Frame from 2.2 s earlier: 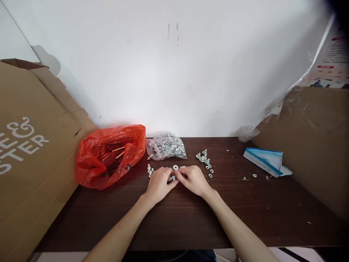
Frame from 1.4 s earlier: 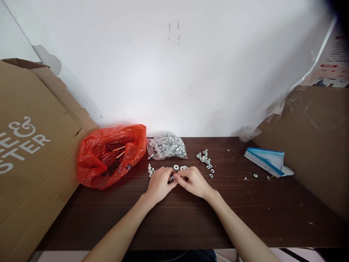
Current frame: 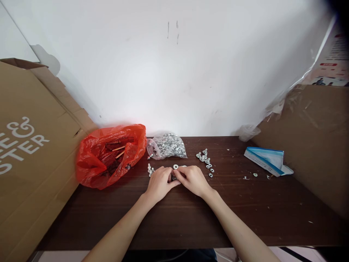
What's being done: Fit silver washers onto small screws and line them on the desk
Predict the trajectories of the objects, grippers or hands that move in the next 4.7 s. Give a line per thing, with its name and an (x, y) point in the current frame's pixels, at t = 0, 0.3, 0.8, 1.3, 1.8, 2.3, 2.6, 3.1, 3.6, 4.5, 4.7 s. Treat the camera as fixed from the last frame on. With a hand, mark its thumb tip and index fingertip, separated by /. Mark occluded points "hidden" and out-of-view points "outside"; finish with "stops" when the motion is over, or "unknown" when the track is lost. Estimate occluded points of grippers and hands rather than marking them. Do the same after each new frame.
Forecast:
left hand: (180, 181)/(171, 181) (178, 181)/(171, 180) (176, 179)/(172, 179) (177, 180)/(171, 180) (175, 179)/(173, 179) (179, 180)/(172, 182) (175, 176)/(177, 174) (174, 176)/(176, 174) (171, 176)/(176, 174) (173, 178)/(176, 175) (173, 178)/(176, 175)

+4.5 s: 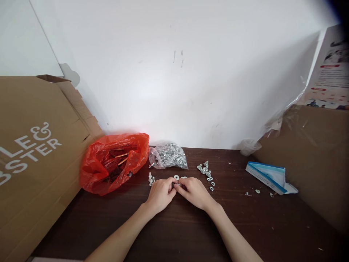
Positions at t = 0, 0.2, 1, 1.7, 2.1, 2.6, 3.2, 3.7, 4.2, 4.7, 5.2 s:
left hand: (174, 188)/(177, 185) (174, 189)/(177, 186) (173, 189)/(176, 189) (173, 190)/(172, 192) stops

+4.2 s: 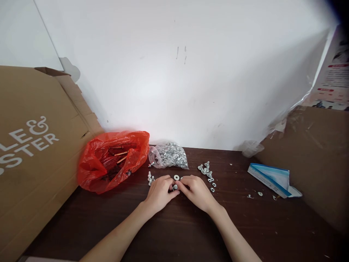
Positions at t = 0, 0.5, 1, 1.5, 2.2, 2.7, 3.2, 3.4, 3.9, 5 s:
small silver screw with washer: (175, 187) (173, 187) (174, 188) (175, 188) (175, 187) (174, 187) (177, 177) stops
left hand: (177, 190)/(172, 191) (176, 189)/(173, 191) (178, 191)/(172, 192) (178, 191)/(173, 192) (177, 189)/(174, 189) (177, 189)/(176, 190) (178, 179)/(178, 178) (175, 175)/(177, 174) (181, 180)/(182, 177) (179, 179)/(178, 174)
right hand: (178, 181)/(182, 192) (175, 186)/(177, 195) (177, 183)/(178, 188) (178, 184)/(182, 193) (179, 186)/(179, 188) (178, 186)/(179, 189) (181, 176)/(181, 180) (181, 175)/(181, 178) (184, 174)/(182, 175) (182, 178)/(181, 176)

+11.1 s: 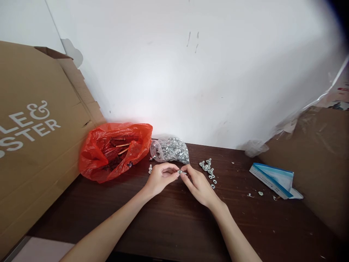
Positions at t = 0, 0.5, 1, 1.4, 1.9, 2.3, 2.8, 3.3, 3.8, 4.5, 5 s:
right hand: (182, 173)/(180, 174) (183, 176)/(183, 181) (182, 175)/(186, 182) (182, 175)/(187, 183) (181, 176)/(186, 183) (181, 175)/(186, 182) (181, 175)/(186, 183) (181, 175)/(185, 183) (181, 176)/(184, 183) (181, 177)/(180, 180) (181, 174)/(179, 176)

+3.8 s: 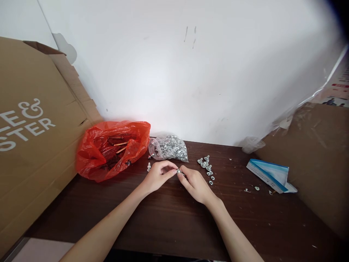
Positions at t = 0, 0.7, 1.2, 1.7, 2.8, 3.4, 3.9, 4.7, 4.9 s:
right hand: (179, 174)/(183, 180) (179, 174)/(178, 177) (179, 172)/(177, 174) (180, 170)/(182, 180) (180, 169)/(178, 174) (180, 170)/(177, 173) (180, 171)/(178, 176) (180, 170)/(182, 179) (180, 171)/(178, 176)

